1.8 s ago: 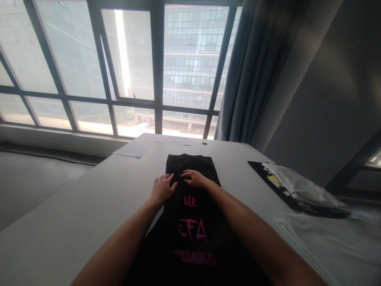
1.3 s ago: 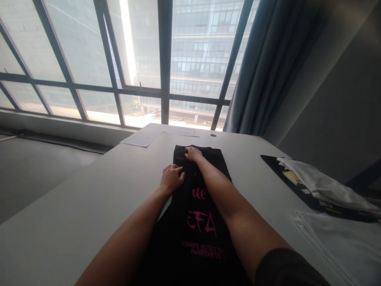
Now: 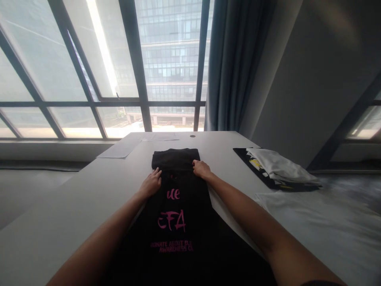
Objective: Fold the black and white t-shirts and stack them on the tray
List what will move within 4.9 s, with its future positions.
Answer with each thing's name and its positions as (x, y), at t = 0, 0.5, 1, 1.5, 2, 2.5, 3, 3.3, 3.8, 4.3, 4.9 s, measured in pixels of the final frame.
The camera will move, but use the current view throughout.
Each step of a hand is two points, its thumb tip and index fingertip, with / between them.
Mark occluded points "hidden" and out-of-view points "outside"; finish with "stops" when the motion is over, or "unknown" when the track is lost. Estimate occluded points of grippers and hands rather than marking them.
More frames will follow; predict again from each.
black t-shirt with pink lettering: (176, 216) (193, 203) (193, 212) (205, 235) (213, 254) (205, 251) (208, 254) (211, 258) (207, 238) (213, 272) (203, 227)
left hand: (160, 178)/(162, 171) (180, 166)/(180, 160) (174, 193)/(173, 186) (145, 254)/(138, 244) (194, 282)/(194, 279) outside outside outside (156, 274)/(174, 258) outside (173, 255)/(168, 221)
right hand: (194, 169)/(192, 166) (211, 159)/(211, 158) (212, 191)/(220, 190) (276, 251)/(263, 232) (247, 255)/(245, 244) outside/(213, 283) outside outside (273, 281)/(240, 248) outside (240, 241)/(234, 219)

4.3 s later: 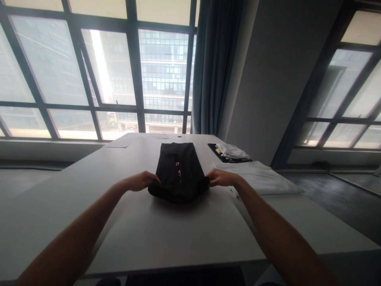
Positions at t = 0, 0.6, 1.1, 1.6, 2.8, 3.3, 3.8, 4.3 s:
black t-shirt with pink lettering: (179, 173) (179, 173) (179, 172) (178, 172) (179, 172) (180, 172) (179, 181) (182, 185)
left hand: (156, 184)/(160, 187) (162, 181)/(159, 172) (158, 180)/(157, 172) (173, 188)/(172, 178) (155, 181)/(157, 175) (161, 171)/(161, 165) (157, 190)/(166, 177) (158, 205)/(169, 197)
right hand: (206, 188)/(205, 188) (198, 178)/(197, 171) (202, 177)/(200, 171) (186, 184)/(186, 175) (202, 176)/(201, 172) (201, 170)/(200, 165) (210, 187)/(197, 176) (217, 211)/(202, 190)

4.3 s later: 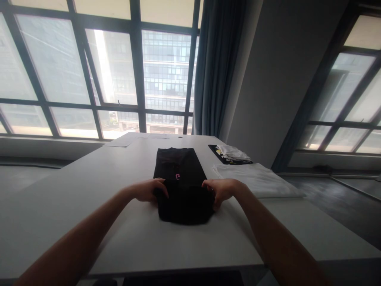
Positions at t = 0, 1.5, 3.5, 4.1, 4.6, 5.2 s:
black t-shirt with pink lettering: (182, 185) (179, 173) (180, 173) (181, 168) (178, 179) (178, 177)
left hand: (157, 205)/(168, 197) (160, 172)/(157, 166) (154, 186)/(160, 178) (160, 179)/(162, 180) (163, 176)/(159, 170) (157, 172)/(151, 160)
right hand: (216, 213)/(202, 191) (200, 174)/(200, 170) (207, 183)/(201, 175) (205, 175)/(203, 175) (196, 174)/(199, 170) (198, 175)/(200, 167)

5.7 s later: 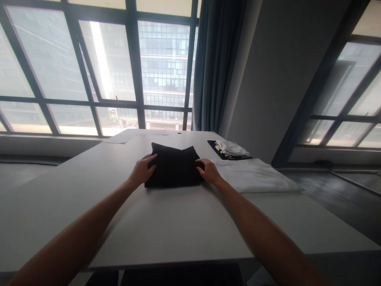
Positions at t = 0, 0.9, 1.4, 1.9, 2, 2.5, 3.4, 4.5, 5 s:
black t-shirt with pink lettering: (174, 167) (175, 170) (175, 170) (175, 170) (175, 170) (175, 170) (174, 170) (249, 169) (257, 170)
left hand: (155, 165)/(158, 154) (176, 179)/(177, 173) (162, 170)/(159, 164) (169, 162)/(165, 158) (164, 160)/(160, 157) (173, 164)/(169, 160) (147, 172)/(146, 168) stops
right hand: (198, 167)/(195, 162) (180, 176)/(178, 171) (197, 168)/(198, 162) (179, 162)/(183, 158) (183, 161)/(188, 157) (178, 165)/(180, 160) (194, 164)/(197, 162) (254, 160)/(260, 155) (227, 155)/(231, 152)

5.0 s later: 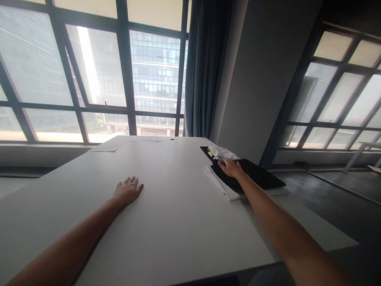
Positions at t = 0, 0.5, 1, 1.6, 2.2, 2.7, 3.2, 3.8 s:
black t-shirt with pink lettering: (249, 176) (247, 176) (247, 176) (247, 176) (247, 176) (250, 175) (203, 160) (182, 177)
left hand: (142, 184)/(138, 178) (144, 184)/(139, 179) (163, 186)/(158, 178) (162, 186)/(158, 178) (162, 187)/(159, 179) (160, 188)/(158, 181) (167, 189)/(161, 168) (152, 167)/(154, 167)
right hand: (220, 162)/(223, 159) (184, 174)/(188, 169) (184, 180)/(186, 175) (184, 180)/(186, 175) (184, 180)/(184, 177) (221, 172)/(225, 170) (205, 155)/(204, 153) (194, 163)/(195, 161)

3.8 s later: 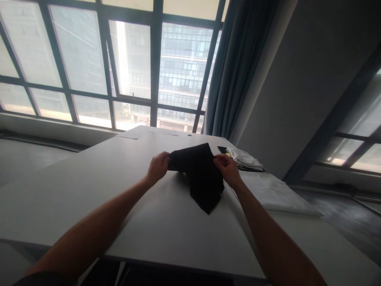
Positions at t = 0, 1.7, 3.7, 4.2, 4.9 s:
black t-shirt with pink lettering: (199, 171) (172, 175) (80, 182) stops
white t-shirt: (275, 193) (275, 193) (271, 192) (215, 196) (201, 170)
left hand: (169, 158)/(172, 158) (181, 188)/(184, 167) (168, 169)/(165, 165) (181, 190)/(187, 188) (170, 159)/(169, 160)
right hand: (212, 160)/(212, 158) (193, 171)/(196, 167) (227, 174)/(228, 175) (193, 178)/(195, 180) (234, 156)/(234, 156)

